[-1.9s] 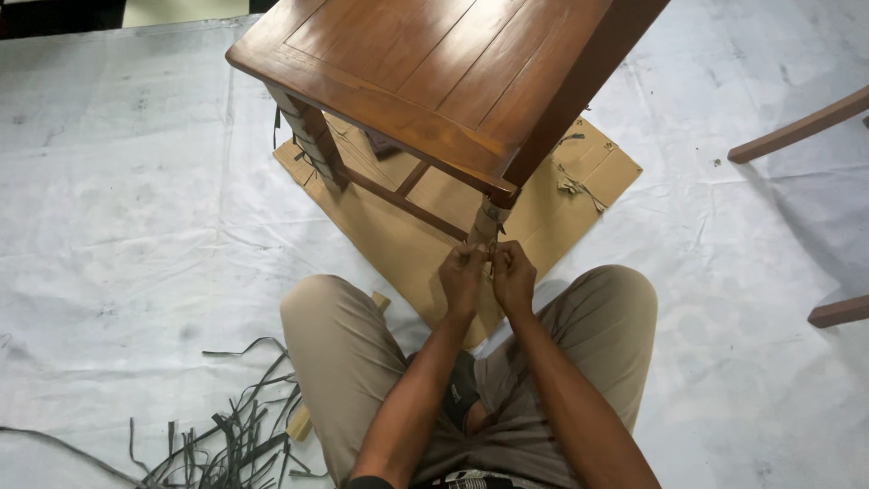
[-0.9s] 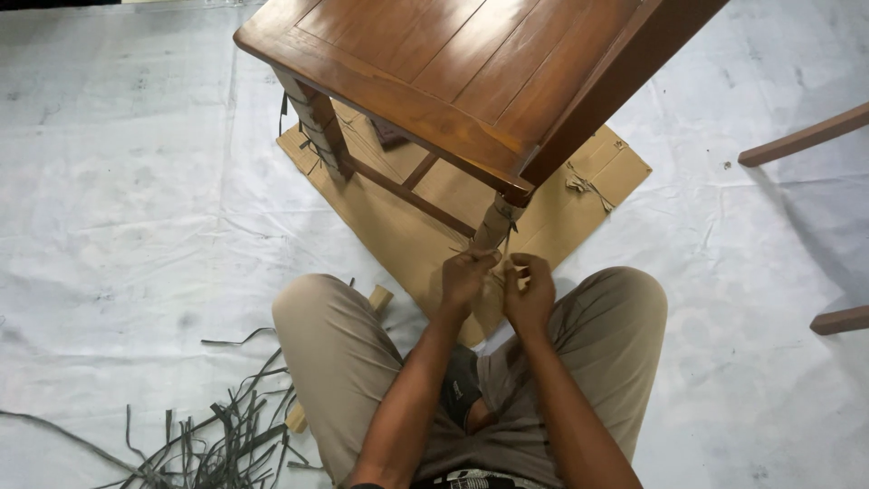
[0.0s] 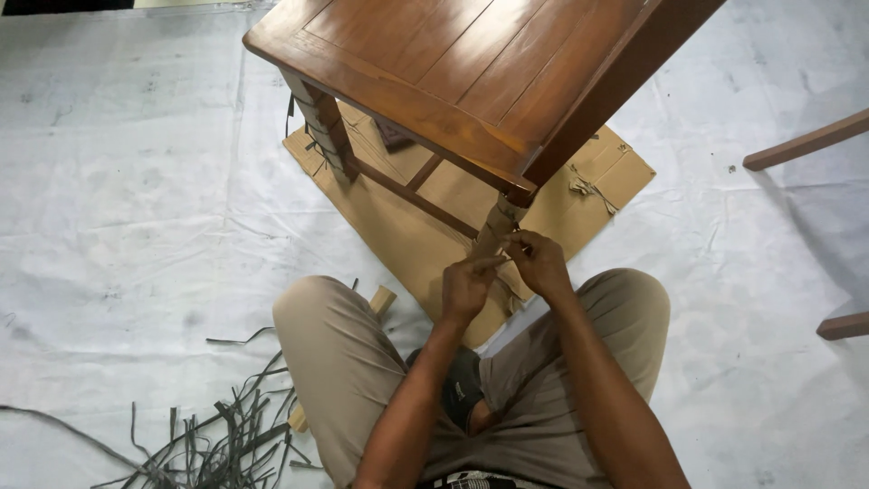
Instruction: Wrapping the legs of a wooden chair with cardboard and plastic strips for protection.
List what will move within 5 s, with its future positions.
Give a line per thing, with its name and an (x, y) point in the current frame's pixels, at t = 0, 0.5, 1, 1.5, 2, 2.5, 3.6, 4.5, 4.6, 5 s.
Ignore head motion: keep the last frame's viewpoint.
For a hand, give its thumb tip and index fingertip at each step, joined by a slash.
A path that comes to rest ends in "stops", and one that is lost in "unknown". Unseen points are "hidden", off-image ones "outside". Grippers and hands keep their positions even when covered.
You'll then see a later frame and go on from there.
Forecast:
black plastic strip: (500, 250) (498, 254) (500, 250) (497, 242) (498, 242) (502, 233) (502, 243) (505, 241) (507, 243) (511, 235)
left hand: (494, 269)/(501, 261) (489, 264)/(495, 259) (484, 237)/(492, 244) (498, 240)/(494, 243) (492, 251)/(496, 244) (483, 240)/(486, 240) (498, 237)/(498, 234) (503, 242)/(500, 230) stops
right hand: (509, 246)/(505, 241) (509, 256)/(506, 249) (505, 251)/(504, 249) (506, 246)/(501, 243) (508, 251)/(503, 245) (529, 234)/(533, 238) (513, 261)/(505, 251) (507, 256)/(501, 253) stops

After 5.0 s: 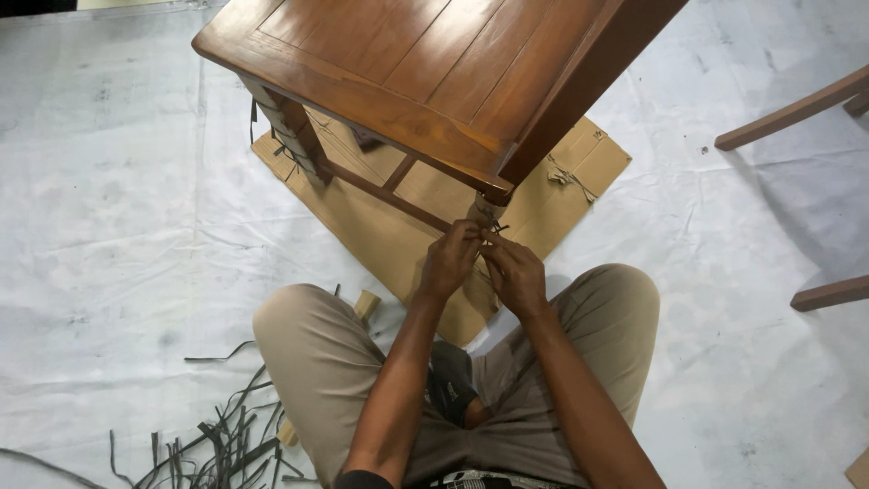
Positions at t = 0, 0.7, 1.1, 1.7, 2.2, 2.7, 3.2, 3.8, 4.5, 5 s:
black plastic strip: (490, 234) (486, 236) (482, 238) (477, 244) (477, 243) (483, 238) (482, 240) (482, 243) (470, 231) (470, 231)
left hand: (481, 242)/(479, 229) (477, 239)/(475, 225) (476, 239)/(472, 224) (475, 247)/(478, 243) (473, 245)/(475, 241) (463, 236)/(465, 227) (462, 231)/(468, 224) (469, 230)/(473, 223) (487, 256)/(477, 249) (465, 264)/(458, 263)
right hand: (488, 251)/(484, 252) (491, 241)/(491, 240) (487, 245)/(483, 241) (486, 249)/(482, 243) (485, 249)/(482, 244) (492, 251)/(493, 250) (493, 257)/(493, 263) (484, 264)/(486, 262) (479, 278)/(476, 275) (460, 303)/(460, 298)

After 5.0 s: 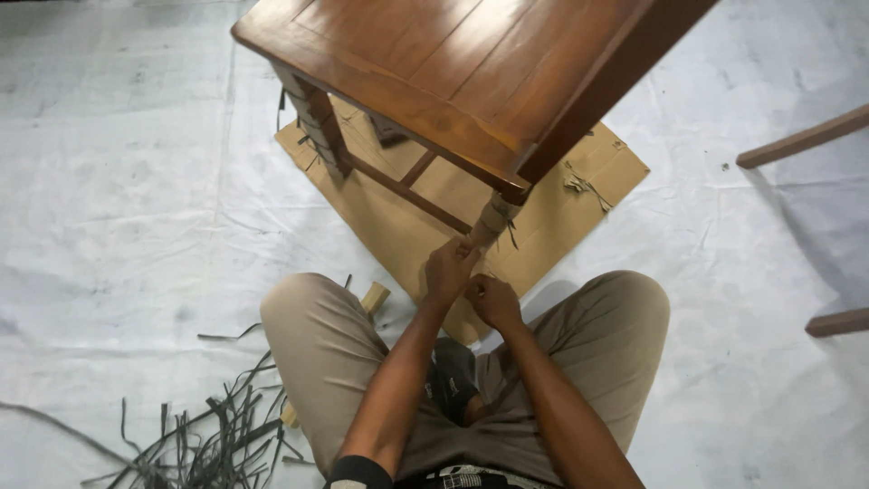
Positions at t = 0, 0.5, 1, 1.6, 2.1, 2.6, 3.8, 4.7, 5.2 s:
black plastic strip: hidden hidden (335, 291) (331, 281) (339, 255) (402, 248) (484, 202) (486, 212) (488, 232)
left hand: (478, 253)/(471, 253) (434, 276)/(432, 276) (361, 311)/(352, 307) (338, 304)/(338, 299) (352, 265)/(349, 264) (414, 257)/(411, 255) (469, 215)/(485, 188) (475, 216)/(474, 214) (483, 238)/(479, 242)
right hand: (471, 292)/(470, 288) (435, 310)/(437, 310) (395, 336)/(395, 332) (404, 326)/(405, 320) (398, 300)/(400, 294) (423, 264)/(422, 267) (519, 206)/(515, 204) (523, 212)/(523, 220) (514, 235)/(514, 242)

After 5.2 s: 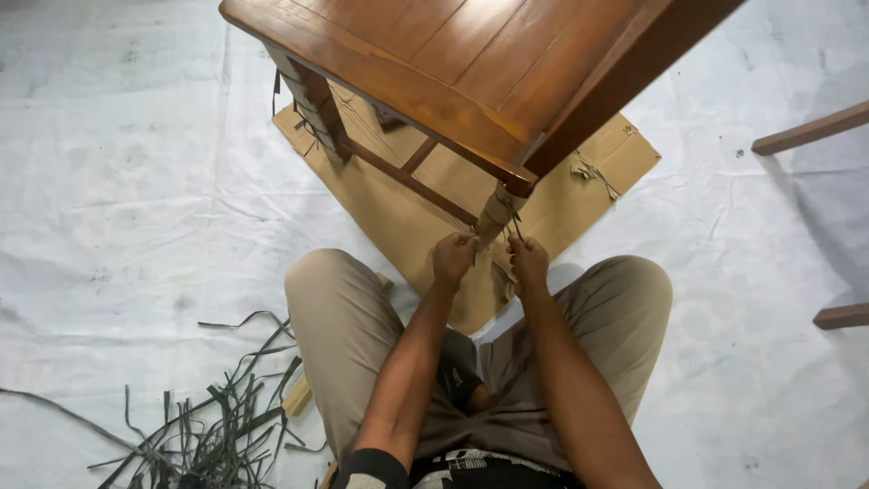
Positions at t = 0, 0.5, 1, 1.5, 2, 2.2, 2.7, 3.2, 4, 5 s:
black plastic strip: (483, 234) (485, 257) (478, 268) (482, 263) (478, 256) (478, 257) (483, 258) (486, 257) (482, 260) (487, 250)
left hand: (478, 240)/(475, 243) (479, 253)/(479, 254) (480, 260)/(477, 262) (482, 264)/(481, 259) (474, 265)/(475, 263) (478, 266)/(476, 265) (470, 251)/(473, 264) (482, 256)/(481, 254) (482, 261)/(479, 260) (470, 249)/(468, 252)
right hand: (511, 236)/(511, 243) (485, 265)/(485, 270) (493, 278)/(488, 275) (489, 273)/(490, 264) (493, 274)/(483, 258) (493, 273)/(482, 261) (490, 263)/(488, 262) (492, 261)/(495, 256) (491, 267)/(486, 260) (505, 252)/(507, 254)

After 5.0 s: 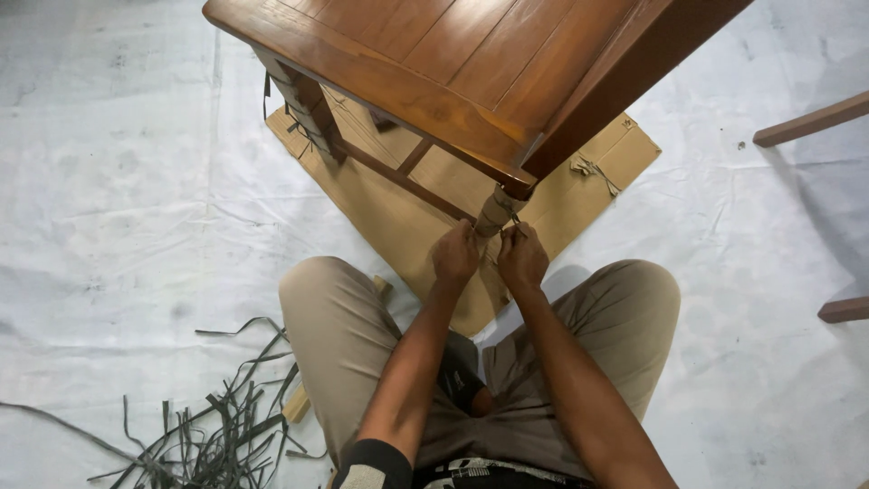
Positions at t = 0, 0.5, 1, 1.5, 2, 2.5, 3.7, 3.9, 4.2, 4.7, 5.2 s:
right hand: (507, 236)/(509, 238) (501, 244)/(500, 242) (485, 242)/(485, 235) (479, 244)/(480, 239) (482, 242)/(481, 240) (483, 247)/(481, 245) (480, 244)/(482, 235) (477, 244)/(480, 235) (477, 244)/(481, 236) (478, 245)/(482, 238) (483, 250)/(486, 252)

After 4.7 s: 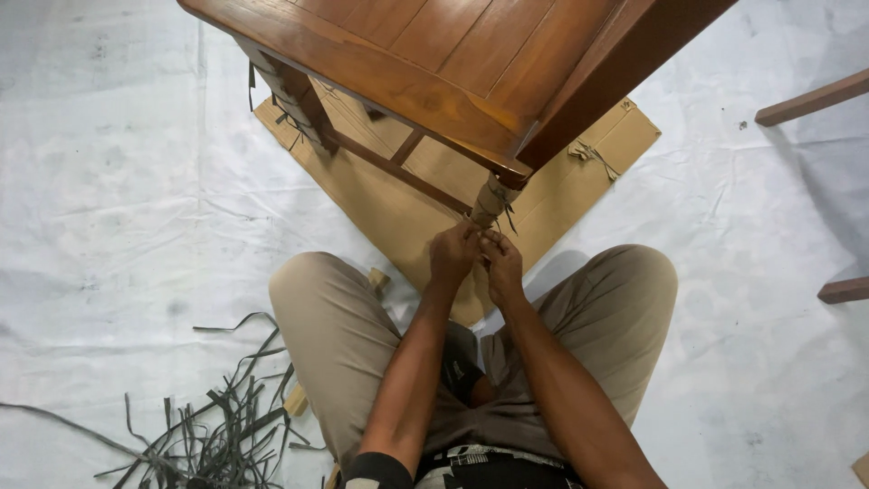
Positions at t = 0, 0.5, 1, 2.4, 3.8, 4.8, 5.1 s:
black plastic strip: hidden hidden hidden hidden (332, 299) (346, 261) (405, 250)
left hand: (476, 234)/(480, 232) (474, 227)/(475, 228) (476, 231)/(474, 232) (469, 254)/(469, 253) (356, 305)/(348, 300) (376, 286)/(381, 282) (418, 293)/(421, 290)
right hand: (480, 239)/(484, 233) (485, 244)/(489, 246) (486, 249)/(489, 251) (476, 267)/(473, 272) (398, 308)/(401, 305) (396, 284)/(400, 285) (408, 259)/(413, 265)

